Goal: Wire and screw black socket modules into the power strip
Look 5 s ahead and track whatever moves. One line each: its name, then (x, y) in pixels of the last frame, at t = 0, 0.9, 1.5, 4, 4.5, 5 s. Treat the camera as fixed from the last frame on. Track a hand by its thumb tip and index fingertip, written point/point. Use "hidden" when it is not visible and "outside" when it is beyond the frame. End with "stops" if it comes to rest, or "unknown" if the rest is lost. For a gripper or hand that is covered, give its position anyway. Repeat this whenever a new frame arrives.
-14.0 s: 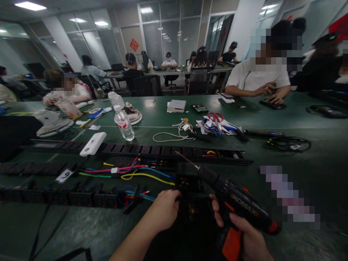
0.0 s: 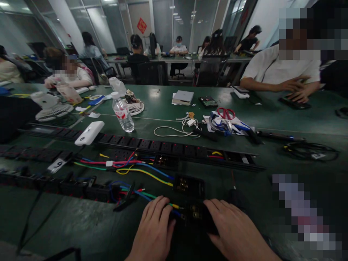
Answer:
black socket module with brass terminals: (202, 215) (204, 214) (193, 212) (196, 214) (196, 214) (195, 209)
green and blue wires with ring terminals: (153, 199) (153, 196) (149, 195) (158, 198) (158, 198) (145, 192)
left hand: (169, 217)/(174, 208) (168, 204)/(174, 206) (168, 208)/(174, 210) unknown
right hand: (218, 230)/(203, 204) (223, 230)/(207, 203) (209, 230)/(196, 202) unknown

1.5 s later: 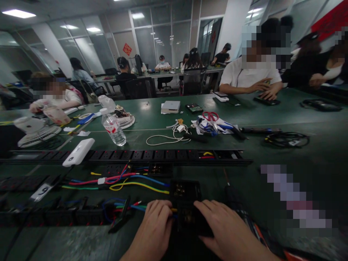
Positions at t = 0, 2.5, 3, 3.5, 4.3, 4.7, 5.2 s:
black socket module with brass terminals: (194, 218) (198, 221) (198, 221) (196, 216) (207, 218) (207, 219) (204, 220)
green and blue wires with ring terminals: (146, 208) (157, 211) (157, 211) (143, 207) (155, 210) (154, 209) (153, 209)

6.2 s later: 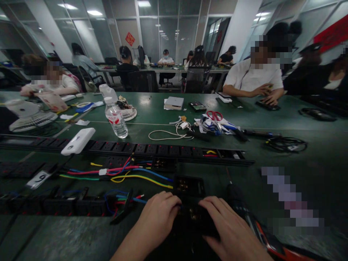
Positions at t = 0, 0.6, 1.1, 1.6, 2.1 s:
left hand: (176, 206)/(183, 208) (175, 206)/(182, 207) (175, 209)/(184, 206) (173, 213)/(181, 203) (172, 215)/(179, 205)

